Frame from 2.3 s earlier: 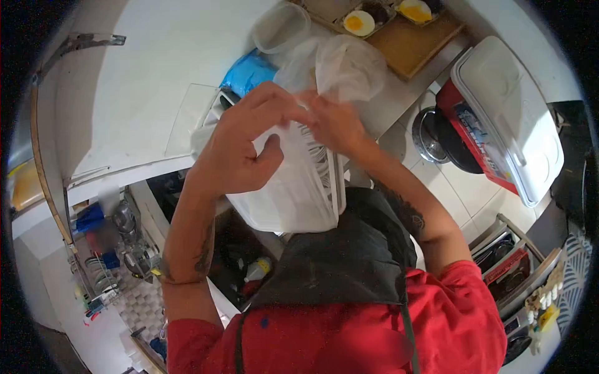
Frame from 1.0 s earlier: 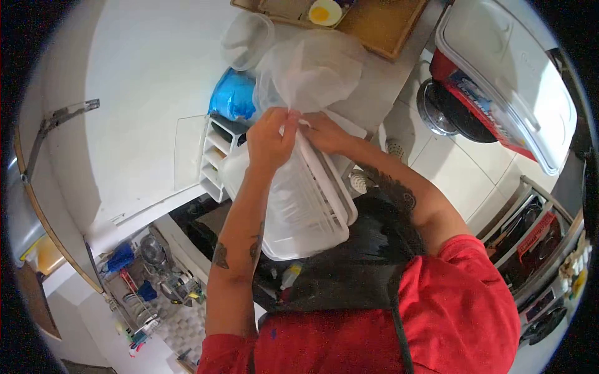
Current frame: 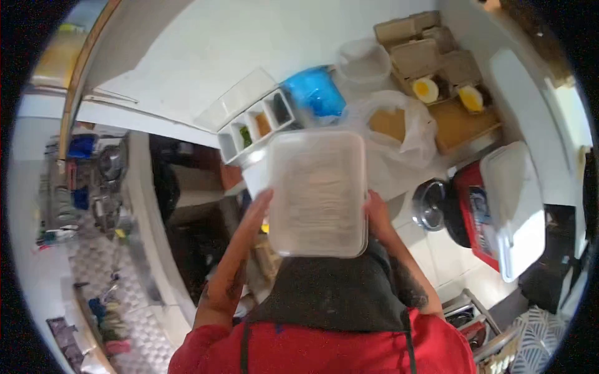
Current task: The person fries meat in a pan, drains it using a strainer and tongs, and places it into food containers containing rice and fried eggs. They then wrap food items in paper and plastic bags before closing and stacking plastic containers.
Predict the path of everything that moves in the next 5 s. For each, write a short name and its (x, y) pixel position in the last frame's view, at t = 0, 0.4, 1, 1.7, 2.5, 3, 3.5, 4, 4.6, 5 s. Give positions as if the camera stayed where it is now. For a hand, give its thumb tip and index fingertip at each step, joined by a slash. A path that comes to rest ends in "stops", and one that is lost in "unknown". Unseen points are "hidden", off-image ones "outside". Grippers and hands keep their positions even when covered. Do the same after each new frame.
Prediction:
stacked translucent plastic containers: (317, 194) (320, 187) (424, 229) (532, 213) (539, 216) (539, 216) (539, 210) (538, 196) (566, 243) (564, 229)
left hand: (263, 195)/(259, 186) (270, 196)/(285, 193) (357, 241)/(371, 215) (538, 242)/(519, 224) (265, 138)/(273, 140) (387, 120)/(395, 130) (530, 270)/(547, 272) (499, 216)/(497, 202) (533, 288)/(535, 286) (537, 264)/(539, 259)
right hand: (355, 201)/(363, 187) (353, 191)/(353, 193) (490, 287)/(478, 260) (558, 308)/(560, 304) (342, 188)/(340, 176) (561, 272)/(558, 271) (511, 261)/(525, 268) (515, 260)/(534, 269) (525, 250)/(536, 251) (525, 246)/(535, 246)

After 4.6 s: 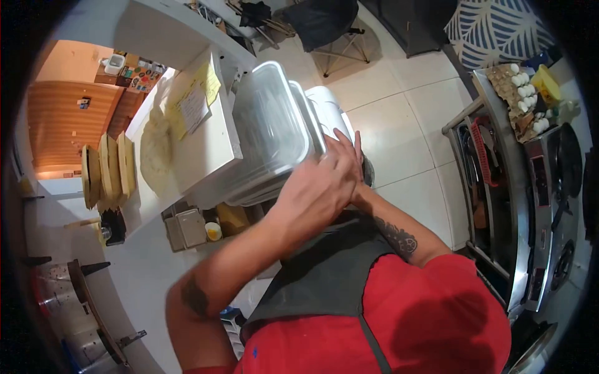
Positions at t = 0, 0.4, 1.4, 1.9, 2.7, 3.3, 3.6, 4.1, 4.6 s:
stacked translucent plastic containers: (267, 131) (262, 124) (282, 126) (282, 126) (200, 203) (195, 208) (201, 220) (207, 203) (205, 200)
white plastic utensil: hidden (302, 127) (265, 125) (316, 218) (267, 226) hidden hidden hidden hidden
left hand: (334, 192)/(338, 179) (326, 154)/(321, 148) (308, 164)/(314, 148) (338, 215)/(347, 199) (248, 211)/(250, 205) (239, 198)/(236, 189) (241, 192)/(233, 186) (237, 196)/(237, 188) (238, 196)/(241, 187)
right hand: (317, 168)/(324, 138) (317, 162)/(318, 142) (323, 132)/(329, 105) (321, 162)/(324, 126) (234, 217)/(227, 209) (226, 214)/(217, 214) (216, 217)/(209, 218) (225, 211)/(218, 208) (216, 208)/(212, 205)

